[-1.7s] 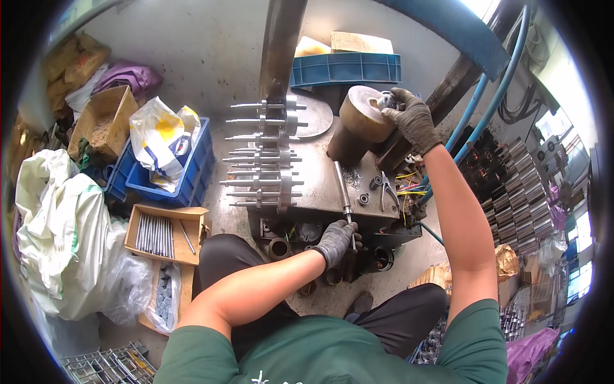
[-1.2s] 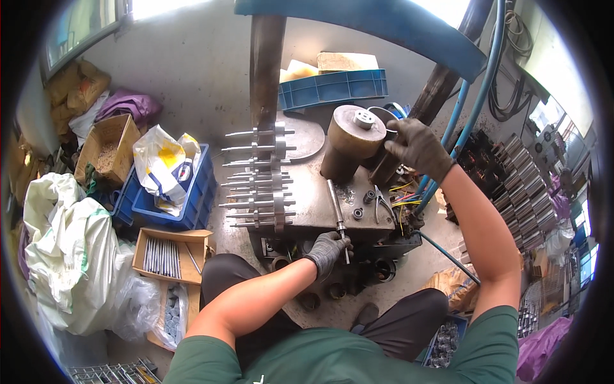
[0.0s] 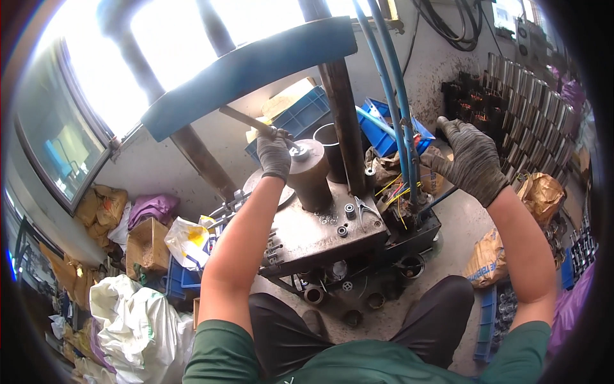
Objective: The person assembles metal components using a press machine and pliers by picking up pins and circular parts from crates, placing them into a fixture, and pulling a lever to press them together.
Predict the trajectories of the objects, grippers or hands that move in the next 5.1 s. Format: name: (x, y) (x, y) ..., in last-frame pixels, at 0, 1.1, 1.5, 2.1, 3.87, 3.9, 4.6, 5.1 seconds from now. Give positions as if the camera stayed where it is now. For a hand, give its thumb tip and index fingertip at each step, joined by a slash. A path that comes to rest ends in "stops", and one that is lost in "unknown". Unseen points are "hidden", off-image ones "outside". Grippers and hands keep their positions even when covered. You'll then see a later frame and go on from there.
stepped steel shaft: (280, 136) (292, 130) (290, 134) (297, 131) (299, 131) (301, 131) (296, 132) hidden
steel pressing tube: (244, 118) (277, 95) (274, 99) (283, 95) (289, 101) (290, 100) (286, 103) (287, 105)
blue lever with ball knob: (445, 195) (443, 197) (443, 239) (442, 250) (438, 252) (442, 252) (443, 250) (442, 247)
left hand: (280, 130)/(273, 127) (297, 128)/(292, 122) (296, 133)/(294, 127) (303, 131)/(304, 131) (307, 130)/(304, 129) (307, 130)/(304, 128) (302, 126)/(298, 125) (300, 127)/(301, 129)
right hand: (429, 158)/(445, 115) (438, 150)/(437, 128) (455, 275)/(451, 257) (450, 304)/(453, 296) (449, 312)/(445, 300) (450, 315)/(447, 303) (450, 311)/(452, 301) (452, 300)/(452, 289)

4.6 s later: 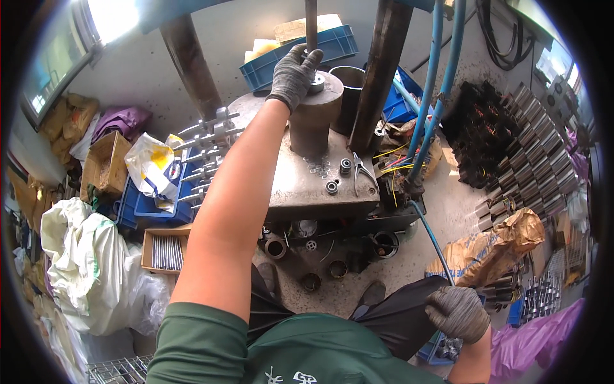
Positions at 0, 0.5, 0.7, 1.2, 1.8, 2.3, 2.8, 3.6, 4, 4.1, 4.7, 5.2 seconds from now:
round slotted metal rotor: (317, 84) (317, 84) (317, 84) (317, 84) (317, 84) (317, 84) (319, 82) (314, 241) (313, 236) (313, 241) (256, 189) (218, 154)
stepped steel shaft: (312, 60) hidden hidden hidden hidden hidden hidden (311, 234) (311, 228) (311, 234) (230, 180) (208, 155)
steel pressing tube: (311, 25) (312, 28) (313, 28) (313, 28) (314, 30) (313, 30) (313, 28) (298, 179) (304, 182) stops
blue lever with ball knob: (436, 245) (438, 242) (439, 244) (438, 243) (441, 243) (448, 229) (462, 179) (453, 236) stops
left hand: (322, 55)/(316, 53) (319, 56)/(318, 59) (319, 57)/(318, 60) (320, 57)/(320, 62) (320, 59)/(319, 64) (319, 59)/(319, 60) (317, 59)/(319, 57) (309, 200)/(319, 214) (309, 204)/(318, 216) (310, 209)/(318, 222) (216, 167)/(222, 166) (182, 166)/(188, 163)
right hand: (429, 311)/(433, 301) (437, 302)/(439, 290) (437, 308)/(436, 297) (436, 309)/(435, 298) (439, 304)/(436, 292) (473, 252)/(472, 239) (486, 116)/(486, 104) (422, 284)/(427, 270) (352, 244)/(350, 233) (351, 245)/(349, 234) (347, 219)/(345, 212) (352, 197)/(349, 187)

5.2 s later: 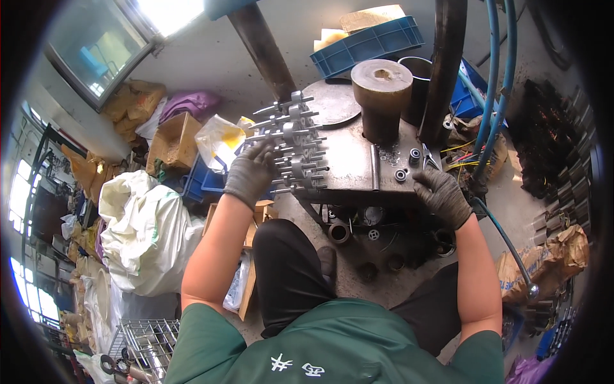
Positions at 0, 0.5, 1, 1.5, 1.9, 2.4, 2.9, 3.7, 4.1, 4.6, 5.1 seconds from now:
stepped steel shaft: hidden hidden hidden (241, 224) (201, 186) (418, 198) (423, 211) (420, 196) hidden hidden hidden
small ball bearing: hidden hidden hidden (424, 165) (433, 166) (428, 175) (430, 185) (417, 200) hidden hidden hidden
left hand: (253, 145)/(259, 143) (233, 204)/(236, 205) (264, 231)/(260, 231) (260, 235)/(258, 234) (220, 189)/(211, 178) (421, 221)/(425, 210) (421, 233)/(422, 222) (416, 224)/(419, 213) (392, 261)/(402, 247) (376, 263)/(388, 252) (359, 262)/(365, 251)
right hand: (417, 187)/(415, 177) (418, 159)/(419, 150) (435, 164)/(434, 154) (430, 172)/(427, 164) (437, 173)/(434, 159) (435, 179)/(430, 167) (437, 182)/(433, 171) (426, 194)/(415, 191) (482, 259)/(481, 254) (496, 355)/(496, 352) (504, 344)/(505, 342)

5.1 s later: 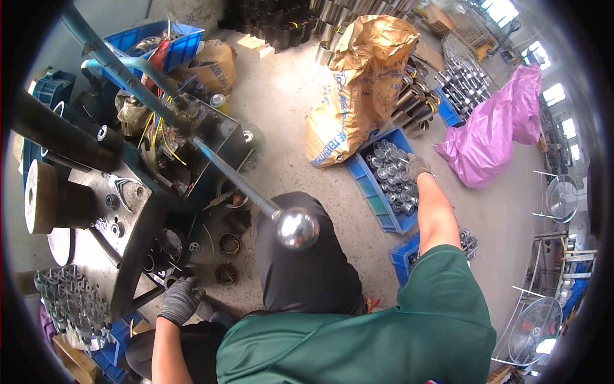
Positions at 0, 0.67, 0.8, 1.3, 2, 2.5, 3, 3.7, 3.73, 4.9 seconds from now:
blue lever with ball knob: (240, 180) (240, 180) (240, 180) (240, 180) (240, 180) (240, 180) (240, 180) (240, 180) (240, 180) (152, 112)
stepped steel shaft: hidden hidden hidden hidden hidden hidden (159, 248) (153, 253) (151, 253) (27, 234)
round slotted metal rotor: hidden hidden hidden hidden (320, 143) (120, 271) (30, 188) (28, 194) stops
small ball bearing: hidden hidden hidden hidden hidden hidden (162, 250) (141, 248) (139, 248) hidden
left hand: (200, 295)/(194, 281) (200, 294)/(195, 287) (202, 295)/(195, 288) (207, 293)/(199, 285) (209, 275)/(203, 262) (172, 268)/(172, 254) (181, 255)/(182, 252) (154, 251)/(161, 247) (151, 251)/(158, 246) unknown
right hand: (407, 163)/(405, 159) (388, 153)/(390, 150) (390, 158)/(392, 152) (390, 157)/(395, 151) (320, 150)/(314, 138) (136, 290)/(114, 256) (34, 198)/(24, 163) (41, 200)/(29, 182) (46, 203)/(32, 188) (56, 78)/(98, 15)

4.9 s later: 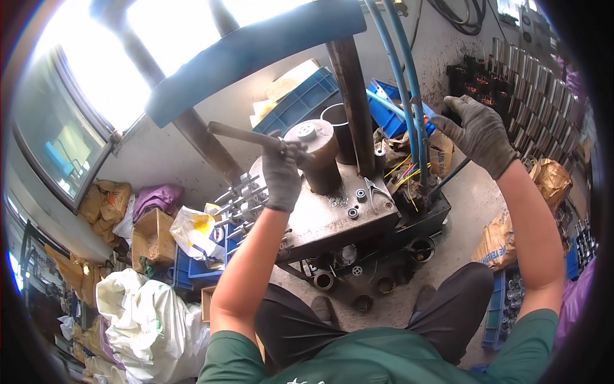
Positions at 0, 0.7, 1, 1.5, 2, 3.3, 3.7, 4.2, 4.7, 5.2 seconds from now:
steel pressing tube: (240, 134) (270, 75) (270, 76) (275, 78) (285, 75) (290, 77) (291, 77) (287, 81) (289, 84) (290, 86)
blue lever with ball knob: (453, 173) (451, 177) (458, 209) (453, 221) (455, 232) (458, 180) (458, 235) (455, 228) (458, 234) (459, 231)
stepped steel shaft: (293, 150) (295, 120) (294, 118) (295, 115) (299, 113) (303, 114) (302, 111) (300, 114) (303, 122) (304, 124)
left hand: (292, 146)/(282, 133) (292, 110)/(291, 100) (294, 111)/(292, 100) (299, 115)/(296, 111) (304, 113)/(304, 112) (308, 111)/(309, 109) (310, 111)/(309, 110) (305, 111)/(305, 112) (299, 108)/(303, 109) (301, 111)/(305, 114)
right hand: (438, 120)/(450, 103) (451, 128)/(454, 125) (471, 214)/(474, 201) (468, 259)/(467, 248) (467, 280)/(468, 271) (466, 127)/(463, 118) (465, 292)/(470, 284) (471, 272)/(470, 259) (468, 284)/(473, 279) (474, 277)/(470, 265)

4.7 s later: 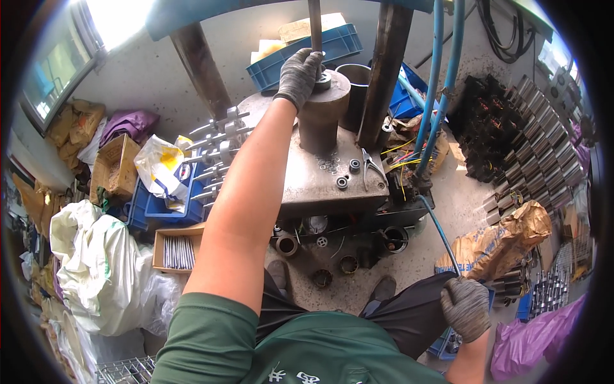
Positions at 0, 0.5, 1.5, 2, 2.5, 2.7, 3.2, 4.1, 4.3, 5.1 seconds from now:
steel pressing tube: (316, 26) (316, 28) (314, 28) (326, 37) (317, 167) (313, 179) stops
blue lever with ball knob: (443, 238) (445, 237) (464, 182) (459, 173) (461, 228) stops
stepped steel shaft: (319, 69) (319, 71) hidden hidden (331, 225) (327, 224) (324, 234) (221, 174) (215, 178) hidden
round slotted metal rotor: (323, 81) (323, 81) (323, 81) (332, 168) (336, 235) (330, 230) (327, 252) (232, 174) (225, 175) hidden
left hand: (320, 53)/(322, 56) (321, 56)/(324, 61) (320, 57)/(321, 55) (327, 66)/(323, 56) (323, 189)/(337, 206) (321, 198)/(328, 206) (325, 215)/(333, 230) (200, 171)/(205, 172) (198, 199)/(202, 197) (229, 185)/(235, 180)
right hand: (445, 293)/(451, 290) (454, 289)/(453, 275) (495, 125)/(495, 116) (485, 118)/(484, 108) (443, 280)/(449, 264) (389, 232)/(388, 215) (357, 220)/(355, 211) (358, 176)/(356, 167) (362, 174)/(361, 164) (377, 171)/(374, 162)

